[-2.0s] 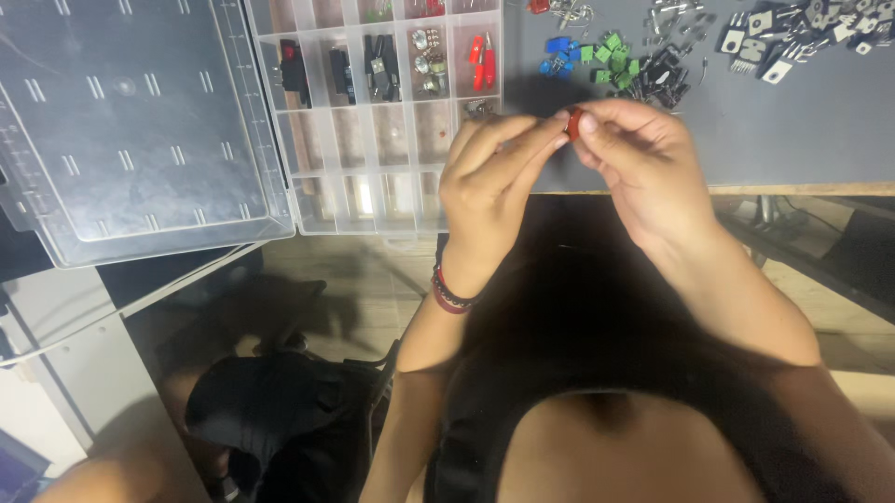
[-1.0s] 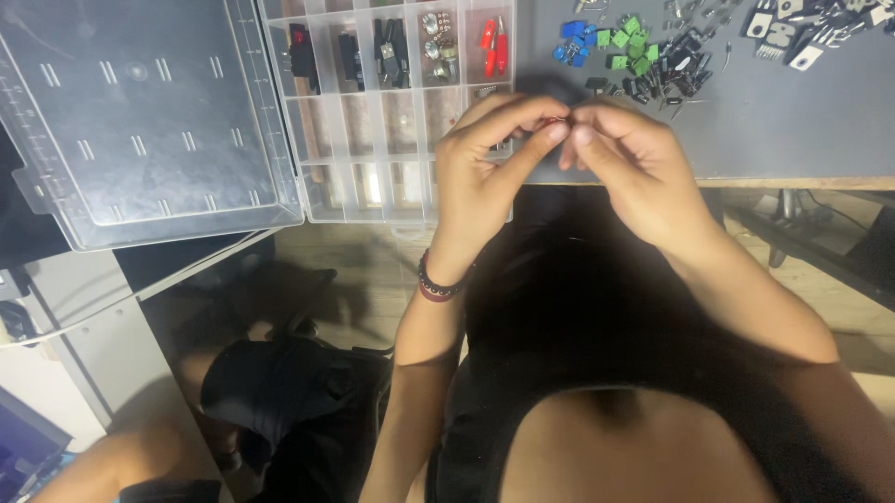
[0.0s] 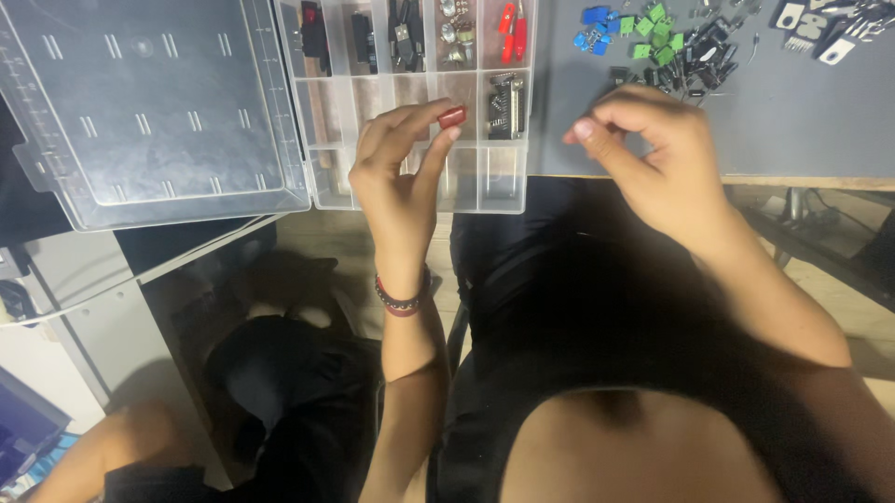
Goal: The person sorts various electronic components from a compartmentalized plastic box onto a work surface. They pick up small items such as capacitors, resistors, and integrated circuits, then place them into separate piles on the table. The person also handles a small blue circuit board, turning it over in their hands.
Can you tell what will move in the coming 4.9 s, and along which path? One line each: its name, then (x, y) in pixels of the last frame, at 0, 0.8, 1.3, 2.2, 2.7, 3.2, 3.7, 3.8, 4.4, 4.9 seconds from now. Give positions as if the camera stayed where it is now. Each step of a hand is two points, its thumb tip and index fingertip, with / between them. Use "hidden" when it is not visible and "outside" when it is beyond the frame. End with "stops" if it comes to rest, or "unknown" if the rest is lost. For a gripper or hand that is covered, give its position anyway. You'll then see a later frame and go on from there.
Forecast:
red film capacitor: hidden hidden hidden (561, 58) (553, 72) (571, 102) (549, 132) (539, 141) (459, 104) (458, 101)
left hand: (452, 127)/(450, 105) (461, 114)/(461, 114) (463, 127)/(453, 106) (558, 87)/(548, 42) (541, 96)/(548, 64) (548, 102)/(565, 111) (530, 131)/(546, 128) (523, 143)/(536, 133) (446, 116)/(455, 115) (454, 110)/(457, 97)
right hand: (576, 125)/(570, 143) (586, 108)/(593, 117) unknown

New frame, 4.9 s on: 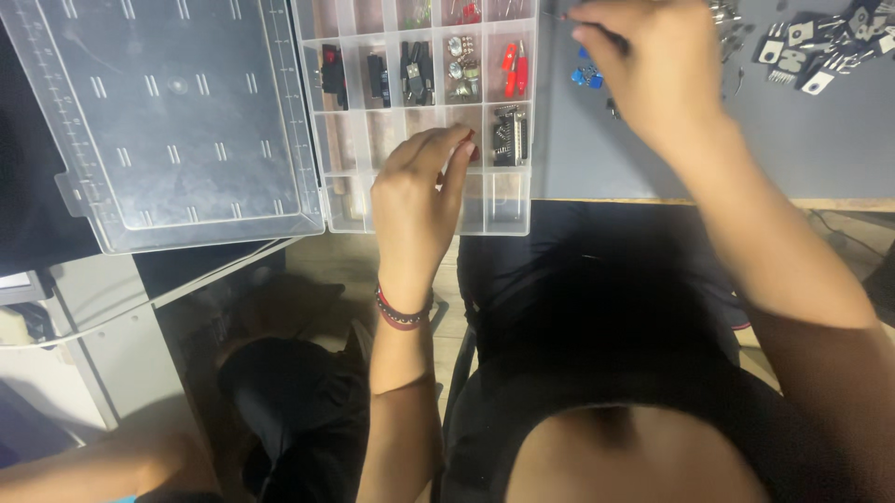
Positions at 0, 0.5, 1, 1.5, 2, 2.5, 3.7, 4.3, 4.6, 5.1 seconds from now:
tiny orange ceramic capacitor: (564, 17) (571, 22) (616, 65) (608, 79) (623, 87) (612, 78) (594, 92) (590, 89) (594, 90) (564, 105)
left hand: (464, 144)/(467, 132) (484, 125)/(485, 106) (598, 67)/(596, 69) (582, 82)/(589, 80) (618, 98)/(623, 74) (593, 88)/(597, 77) (564, 99)/(578, 92) (570, 102)/(567, 79) (574, 108)/(574, 77) (544, 115)/(550, 107)
right hand: (584, 30)/(582, 15) (587, 12)/(586, 19) (626, 52)/(622, 57) (620, 76)/(616, 83) (613, 83)/(599, 98) (607, 77)/(607, 79) (606, 89)/(599, 96) (599, 89)/(597, 93) (600, 87)/(600, 96) (578, 102)/(576, 106)

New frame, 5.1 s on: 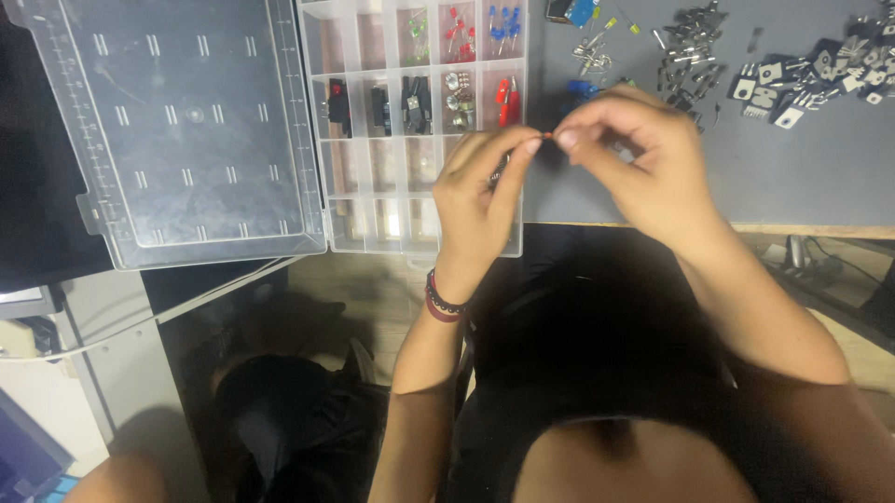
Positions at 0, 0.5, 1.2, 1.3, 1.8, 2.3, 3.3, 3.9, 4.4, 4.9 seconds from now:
tiny orange ceramic capacitor: (547, 136) (534, 147) (507, 149) (506, 151) (496, 151) (503, 152) hidden hidden hidden hidden
left hand: (530, 145)/(536, 137) (528, 155)/(538, 156) (494, 156)/(507, 162) (494, 158)/(506, 162) (478, 157)/(487, 155) (481, 159)/(491, 154) (460, 161)/(464, 156) (459, 148)/(469, 147) (474, 166)/(465, 166) (465, 155)/(457, 139)
right hand: (562, 132)/(560, 136) (544, 148)/(538, 136) (521, 148)/(513, 142) (519, 146)/(511, 143) (503, 160)/(501, 145) (514, 144)/(517, 152) (594, 126)/(597, 125) (642, 106)/(649, 108) (625, 88)/(627, 93) unknown

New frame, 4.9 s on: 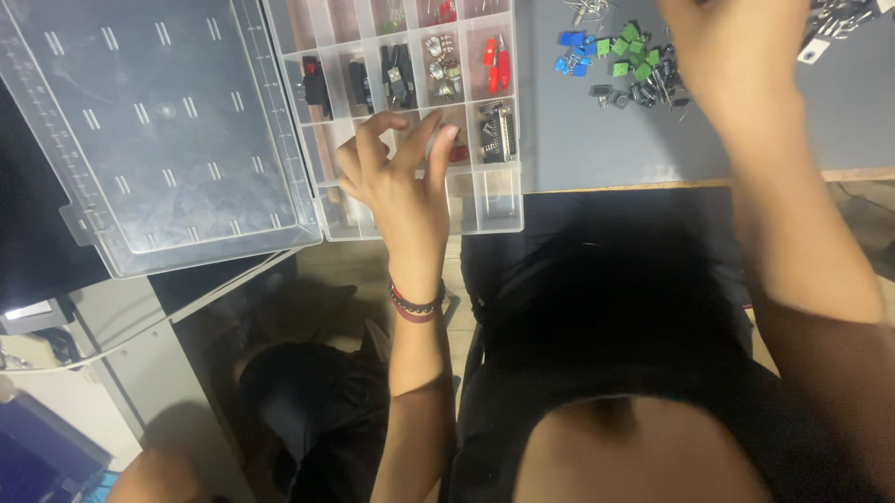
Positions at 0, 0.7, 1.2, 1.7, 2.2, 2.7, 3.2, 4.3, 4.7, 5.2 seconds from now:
yellow LED: hidden hidden (536, 149) (541, 147) (540, 149) (549, 142) (572, 129) (569, 125) (571, 129) (570, 134)
left hand: (453, 132)/(443, 115) (479, 148)/(462, 113) (520, 150)/(523, 140) (534, 152)/(536, 146) (534, 148)/(534, 151) (540, 143)/(543, 141) (559, 141)/(560, 127) (548, 130)/(549, 124) (557, 141)/(558, 133) (544, 146)/(560, 139)

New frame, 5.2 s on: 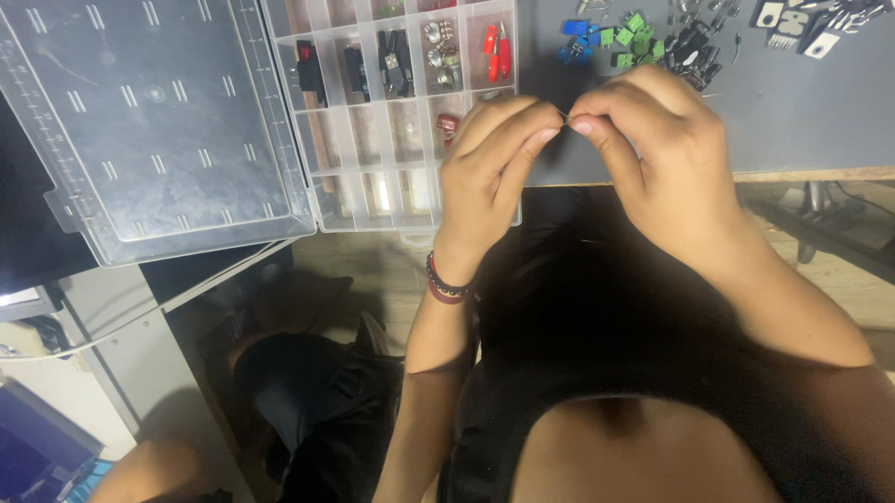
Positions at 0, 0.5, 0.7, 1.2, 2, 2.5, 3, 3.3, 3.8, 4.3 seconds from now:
yellow LED: (568, 120) (579, 101) (573, 96) (579, 84) (631, 87) (648, 78) (653, 83) (695, 60) (679, 79) (674, 93)
left hand: (540, 131)/(557, 125) (543, 119)/(545, 84) (544, 106)/(556, 84) (569, 97)/(573, 87) (624, 91)/(618, 86) (640, 84)/(622, 91) (625, 92)/(621, 107) (639, 87)/(654, 58) (659, 95)/(673, 67) (664, 91)/(677, 84)
right hand: (580, 111)/(576, 114) (590, 97)/(590, 95) (585, 95)/(584, 92) (591, 93)/(585, 87) (643, 87)/(637, 89) (660, 80)/(654, 81) (665, 83)/(661, 83) (721, 64)/(704, 68) (702, 73)/(691, 81) (685, 87)/(675, 98)

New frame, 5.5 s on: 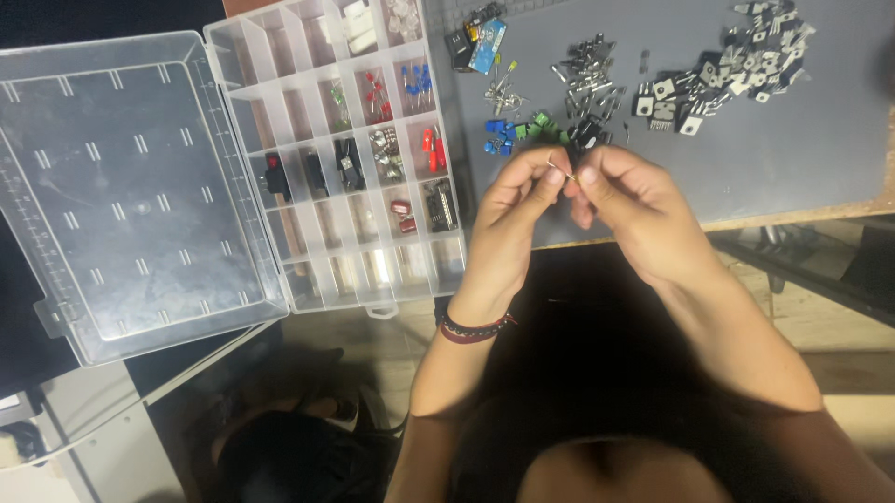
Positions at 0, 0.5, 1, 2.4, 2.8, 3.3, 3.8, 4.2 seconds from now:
yellow LED: (572, 177) (576, 158) (569, 163) (560, 175) (548, 173) (505, 196) (409, 227) (290, 128)
left hand: (563, 166)/(575, 158) (573, 164)/(569, 149) (566, 164)/(558, 153) (544, 163)/(556, 164) (542, 178)/(539, 156) (491, 193)/(491, 177) (392, 202)/(389, 190) (285, 101)/(287, 103)
right hand: (586, 163)/(576, 193) (583, 151)/(569, 170) (569, 166)/(571, 165) (566, 172)/(558, 212) (557, 167)/(543, 204) (502, 201)/(505, 230) (439, 224)/(439, 235) (467, 184)/(470, 195)

